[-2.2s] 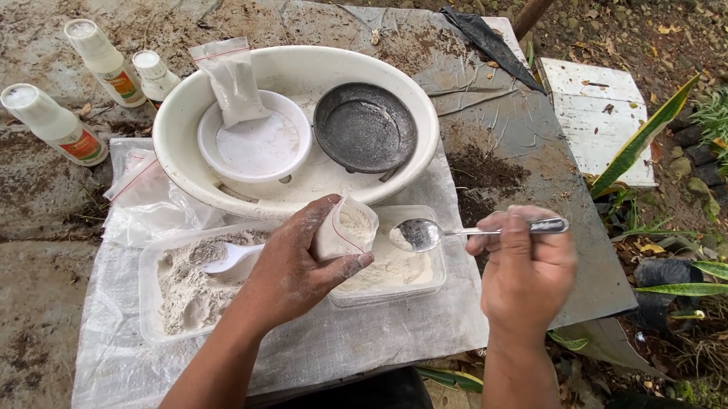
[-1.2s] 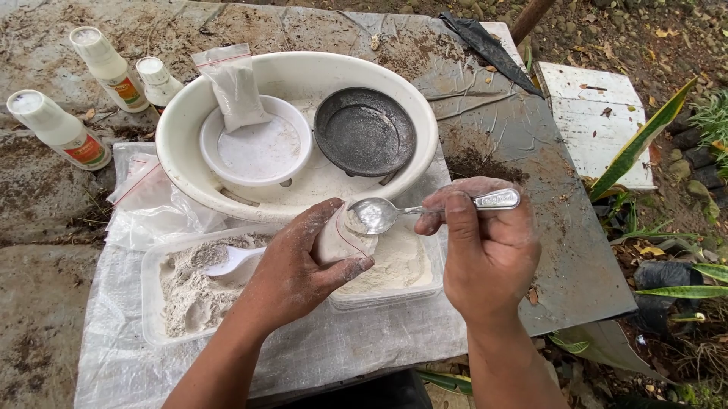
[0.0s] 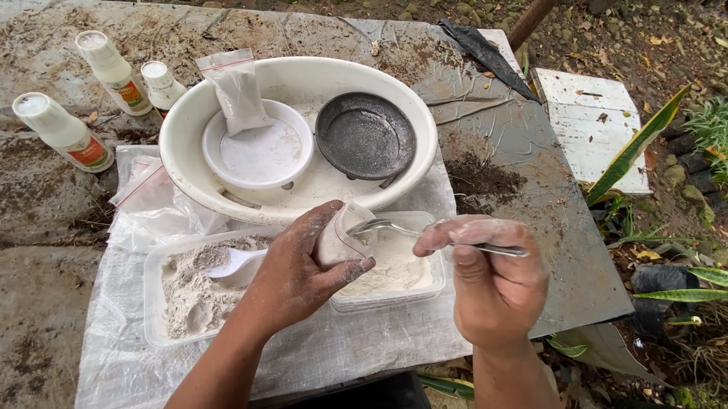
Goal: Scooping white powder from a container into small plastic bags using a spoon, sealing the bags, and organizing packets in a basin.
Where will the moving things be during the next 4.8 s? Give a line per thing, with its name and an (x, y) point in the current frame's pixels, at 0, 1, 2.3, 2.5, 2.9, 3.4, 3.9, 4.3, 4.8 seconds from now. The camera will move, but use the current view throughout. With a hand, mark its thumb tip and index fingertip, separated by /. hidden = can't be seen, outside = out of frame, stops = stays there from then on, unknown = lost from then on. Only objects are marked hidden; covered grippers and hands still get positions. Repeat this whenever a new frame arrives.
small zip bag full of white powder: (345, 236) (351, 241) (332, 230) (331, 226) (362, 204) (382, 228) (365, 247) (367, 248) (360, 243)
left hand: (371, 261)/(354, 207) (373, 264)/(357, 202) (363, 257)/(344, 211) (368, 257)/(338, 212) (372, 273)/(329, 198) (378, 281)/(338, 202) (388, 299)/(378, 224) (376, 283)/(370, 220) (380, 282)/(364, 221)
right hand: (459, 248)/(460, 243) (436, 228)/(439, 232) (339, 250)/(352, 245) (345, 234)/(356, 235) (398, 199)/(406, 200) (415, 225)/(421, 225) (391, 256)/(396, 260) (377, 276)/(390, 253) (376, 241)/(385, 241)

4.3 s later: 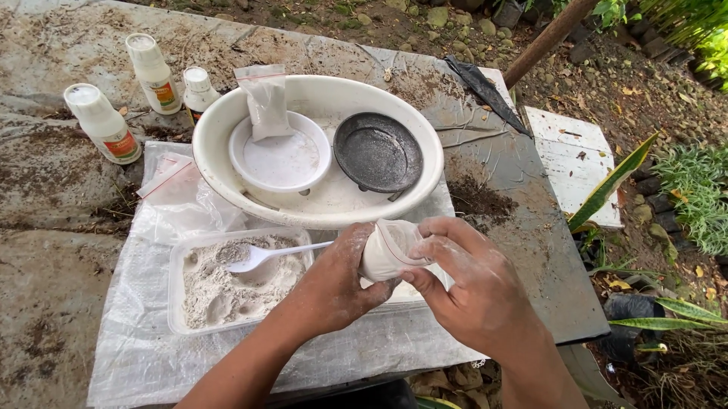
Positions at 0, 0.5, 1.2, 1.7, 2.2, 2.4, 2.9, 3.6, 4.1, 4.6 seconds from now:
small zip bag full of white powder: (392, 250) (387, 245) (389, 245) (401, 171) (386, 118) (392, 113) (392, 112) (403, 110) stops
left hand: (395, 284)/(391, 227) (398, 283)/(386, 228) (401, 283)/(380, 223) (388, 256)/(363, 219) (387, 262)/(373, 262) (388, 261)/(370, 262) (388, 263)/(371, 264) (394, 267)/(376, 263) (385, 184)/(405, 204) (317, 116)/(397, 141)
right hand: (406, 273)/(415, 255) (408, 242)/(413, 243) (407, 245)/(412, 243) (425, 145)/(437, 154) (400, 99)/(405, 105) (406, 92)/(411, 99) (407, 91)/(410, 92) (413, 200)/(416, 184) (426, 232)/(422, 189) (365, 150)/(355, 138)

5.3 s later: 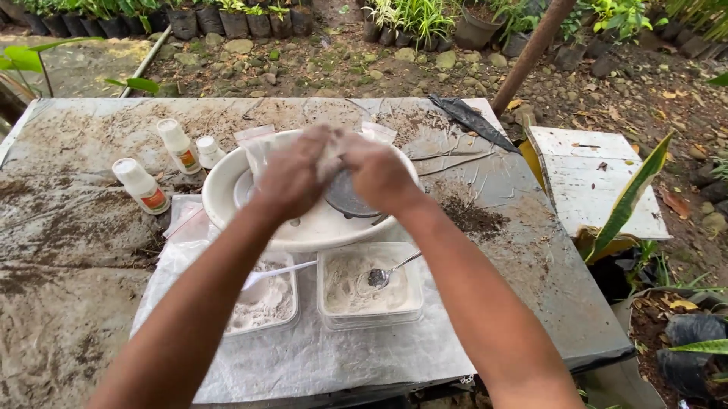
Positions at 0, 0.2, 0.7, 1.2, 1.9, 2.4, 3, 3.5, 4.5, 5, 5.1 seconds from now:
left hand: (341, 164)/(331, 135) (329, 174)/(336, 145) (325, 187)/(345, 169) (300, 157)/(343, 155) (246, 165)/(317, 160) (252, 152)/(339, 152) (250, 156)/(349, 153) (238, 165)/(323, 164) (189, 235)/(182, 223) (185, 233)/(182, 224) (183, 229)/(184, 226)
right hand: (340, 158)/(327, 152) (280, 192)/(279, 168) (330, 163)/(333, 139) (276, 208)/(276, 151) (304, 205)/(294, 173) (284, 260)/(275, 186) (282, 254)/(267, 190) (312, 205)/(306, 159) (320, 250)/(327, 202) (322, 250)/(325, 209) (323, 250)/(326, 210)

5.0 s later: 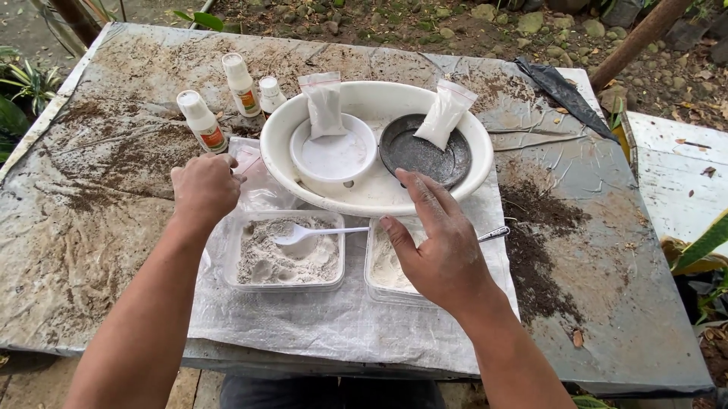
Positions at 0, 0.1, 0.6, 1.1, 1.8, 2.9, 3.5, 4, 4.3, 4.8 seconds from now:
clear, mostly empty zip bag: (249, 170) (249, 172) (225, 155) (247, 161) (341, 268) (324, 307) (329, 289) (284, 282) (203, 222) (155, 161)
left hand: (239, 178)/(237, 168) (238, 174)/(238, 170) (180, 158)/(194, 153) (222, 142)/(224, 139) (333, 278)/(371, 181) (340, 256)/(355, 210) (362, 257)/(373, 219) (340, 226)/(339, 221) (287, 187)/(274, 192) (244, 181)/(230, 173)
right hand: (387, 220)/(397, 174) (388, 220)/(398, 175) (387, 220)/(399, 173) (384, 210)/(392, 168) (357, 220)/(343, 223) (366, 293)/(326, 258) (344, 283)/(369, 291) (317, 313)/(324, 282) (329, 282)/(315, 217) (343, 240)/(350, 220)

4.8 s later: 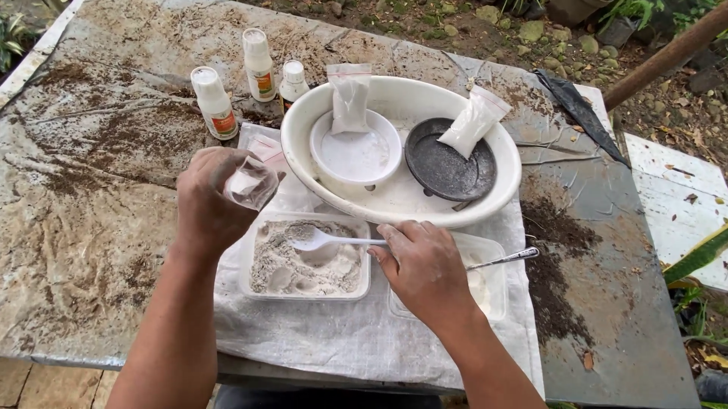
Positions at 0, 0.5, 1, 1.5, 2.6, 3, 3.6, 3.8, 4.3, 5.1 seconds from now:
white plastic spoon: (341, 240) (350, 239) (317, 226) (357, 233) (355, 233) (354, 235) (375, 225) (352, 199) (374, 237) (377, 228)
clear, mostly empty zip bag: (249, 184) (273, 194) (269, 188) (290, 210) (290, 203) stops
left hand: (269, 178)/(255, 169) (287, 181)/(274, 178) (284, 176)/(270, 170) (304, 198)/(293, 191) (306, 198)/(294, 180) (305, 202)/(295, 178) (320, 226)/(294, 171) (316, 219)/(295, 172) (320, 223)/(293, 171) (308, 219)/(291, 172)
right hand: (373, 249)/(379, 228) (379, 244)/(379, 238) (335, 234)/(324, 230) (375, 231)/(371, 218) (375, 226)/(366, 224) (372, 227)/(361, 226) (421, 220)/(412, 205) (382, 204)/(374, 190) (396, 242)/(389, 232) (413, 230)/(402, 222)

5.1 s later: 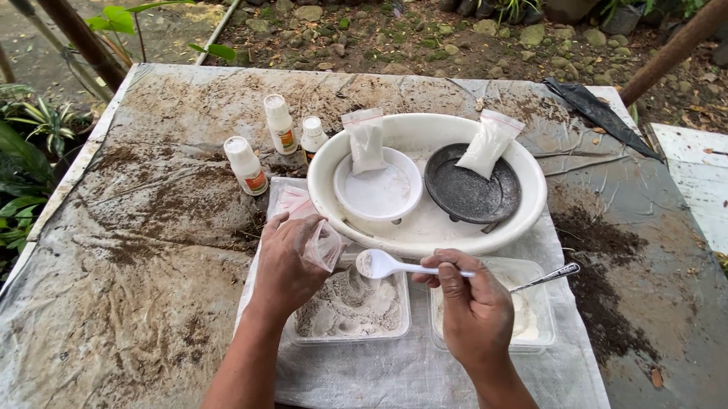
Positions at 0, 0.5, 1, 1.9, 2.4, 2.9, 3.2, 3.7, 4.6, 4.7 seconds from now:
white plastic spoon: (408, 267) (348, 253) (391, 282) (396, 259) (398, 276) (388, 279) (402, 261) (404, 278) (411, 267) (394, 254)
right hand: (444, 267)/(432, 261) (367, 272)/(354, 253) (406, 286)/(398, 278) (425, 263)/(417, 250) (418, 288)/(408, 275) (397, 285)/(392, 269) (430, 264)/(426, 250) (418, 285)/(413, 266) (432, 266)/(429, 246) (414, 258)/(411, 236)

